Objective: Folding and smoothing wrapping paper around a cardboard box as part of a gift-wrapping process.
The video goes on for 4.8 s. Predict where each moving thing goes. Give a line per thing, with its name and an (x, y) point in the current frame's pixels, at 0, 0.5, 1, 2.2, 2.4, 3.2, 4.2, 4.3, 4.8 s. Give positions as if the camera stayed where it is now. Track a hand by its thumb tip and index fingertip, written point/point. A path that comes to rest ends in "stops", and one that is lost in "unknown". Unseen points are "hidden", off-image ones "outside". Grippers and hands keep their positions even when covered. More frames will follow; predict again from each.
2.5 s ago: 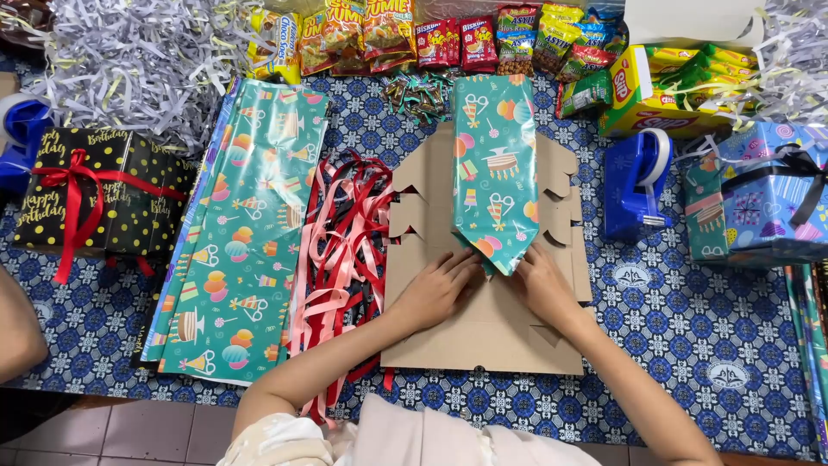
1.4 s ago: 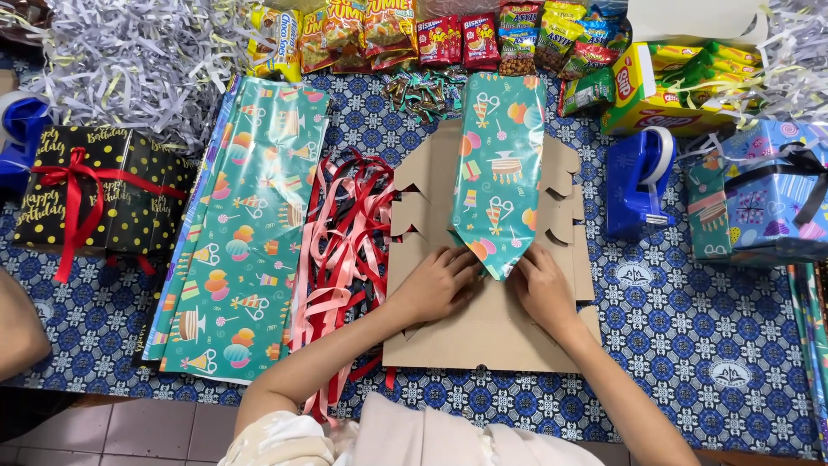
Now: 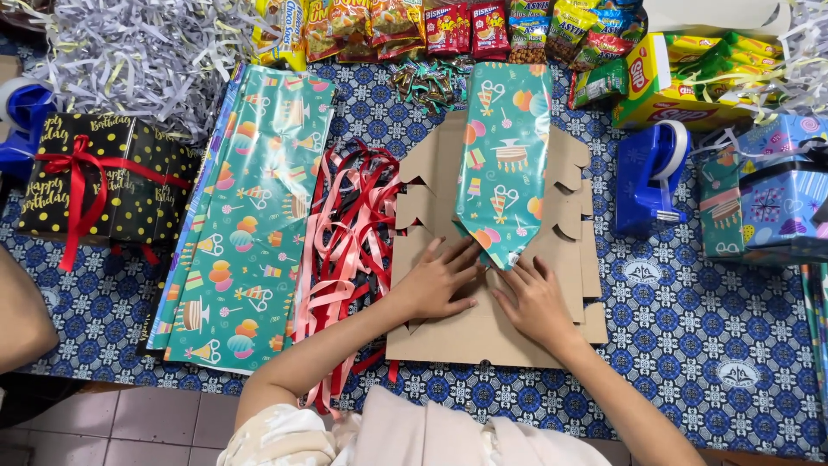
left hand: (477, 302)/(469, 275) (464, 274)/(478, 255) (456, 263)/(462, 235) (501, 238)/(508, 221) (499, 244)/(507, 233) (493, 237)/(504, 231) (494, 243)/(503, 237) (496, 248)/(505, 242) (493, 250)/(504, 238)
right hand: (488, 289)/(495, 270) (493, 292)/(489, 266) (493, 294)/(490, 267) (490, 291)/(490, 278) (495, 294)/(491, 277) (527, 232)/(525, 228) (531, 228)/(529, 235) stops

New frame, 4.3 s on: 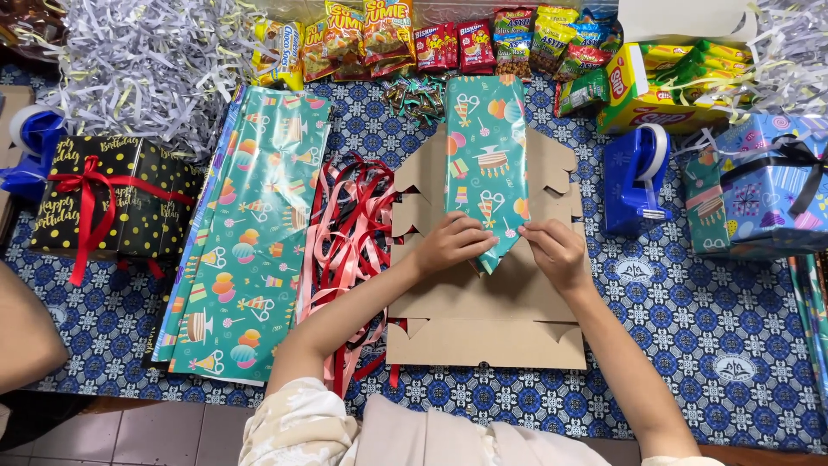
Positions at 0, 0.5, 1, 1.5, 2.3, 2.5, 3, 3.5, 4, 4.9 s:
left hand: (488, 247)/(496, 241) (485, 248)/(495, 237) (488, 248)/(496, 240) (488, 249)/(496, 242) (479, 242)/(484, 238) (479, 241)/(485, 239) (481, 237)/(488, 231) (487, 252)/(496, 232) (489, 251)/(496, 231) (479, 249)/(475, 241)
right hand: (523, 224)/(521, 234) (522, 229)/(519, 236) (507, 253)/(496, 256) (496, 262)/(488, 265) (483, 286)/(487, 267) (492, 255)/(509, 217) (522, 232)/(527, 226) (516, 223)/(518, 220) (512, 217)/(515, 216) (511, 236)/(496, 225)

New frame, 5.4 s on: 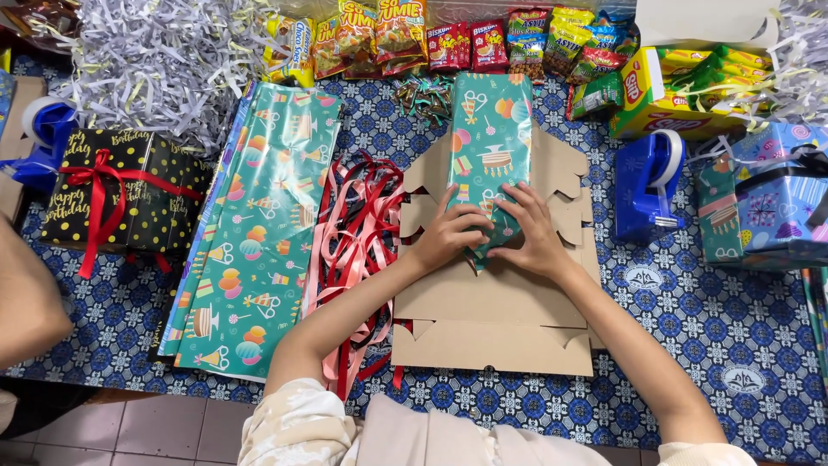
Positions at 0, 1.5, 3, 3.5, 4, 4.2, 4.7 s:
left hand: (487, 245)/(481, 238) (478, 224)/(487, 207) (478, 223)/(486, 205) (476, 230)/(487, 214) (487, 247)/(487, 213) (490, 234)/(484, 214) (490, 227)/(487, 214)
right hand: (483, 256)/(494, 199) (479, 240)/(543, 168) (492, 232)/(495, 239) (493, 234)/(494, 240) (487, 226)/(495, 233) (488, 225)/(499, 231) (496, 223)/(501, 224)

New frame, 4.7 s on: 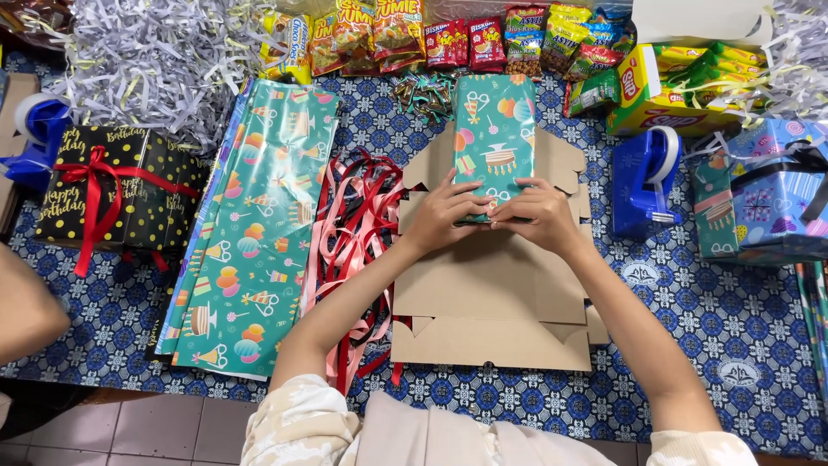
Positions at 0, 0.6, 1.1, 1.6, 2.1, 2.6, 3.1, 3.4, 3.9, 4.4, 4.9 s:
left hand: (488, 224)/(485, 210) (486, 224)/(486, 211) (483, 220)/(489, 211) (457, 217)/(463, 203) (473, 220)/(486, 214) (477, 221)/(493, 220) (473, 222)/(494, 218) (475, 220)/(493, 217) (473, 221)/(491, 209) stops
right hand: (493, 220)/(499, 220) (500, 222)/(505, 216) (496, 213)/(500, 211) (496, 216)/(501, 215) (496, 212)/(499, 211) (495, 212)/(499, 211) (492, 212)/(505, 196) (559, 191)/(557, 184) (698, 199)/(678, 205) (669, 203)/(665, 207) (678, 216)/(673, 222)

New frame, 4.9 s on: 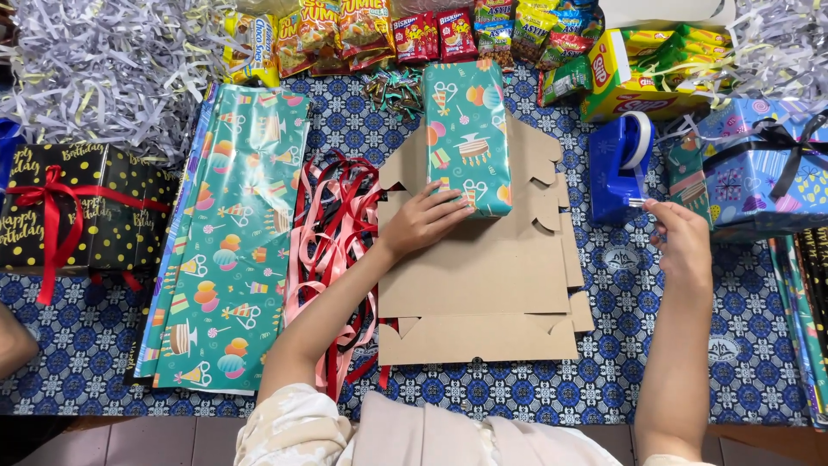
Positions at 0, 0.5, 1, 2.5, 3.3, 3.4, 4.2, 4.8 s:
strip of clear tape: hidden (638, 209) (633, 228) (491, 202) (476, 205) (474, 204) (472, 202) hidden
right hand: (653, 202)/(648, 208) (635, 215)/(630, 219) (615, 226)/(616, 231) (488, 207)/(490, 203) (474, 207)/(477, 202) (474, 205)/(477, 202) (469, 205)/(478, 201) (470, 197)/(490, 178)

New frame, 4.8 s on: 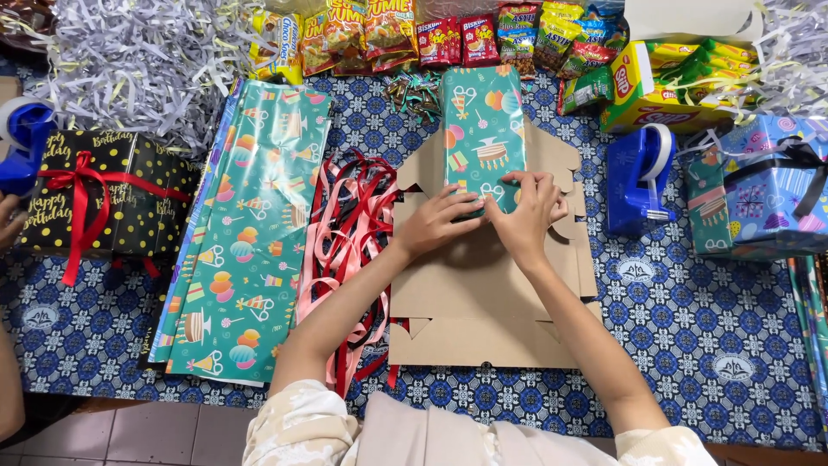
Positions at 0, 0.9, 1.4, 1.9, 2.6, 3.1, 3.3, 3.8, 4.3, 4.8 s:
box wrapped in teal birthday paper: (485, 144) (485, 146) (479, 147) (489, 136) (486, 179) (485, 194) stops
left hand: (468, 226)/(481, 222) (469, 222)/(479, 209) (453, 195)/(441, 153) (457, 201)/(444, 148) (432, 168)/(443, 161) (436, 184)/(440, 170) (435, 185)/(436, 168) (441, 189)/(436, 165) stops
right hand: (487, 200)/(508, 182) (488, 225)/(504, 183) (532, 200)/(538, 157) (512, 194)/(523, 161) (532, 175)/(533, 166) (533, 198)/(525, 182) (526, 201)/(515, 182) (535, 196)/(517, 178) (530, 242)/(535, 193) (517, 265)/(530, 220)

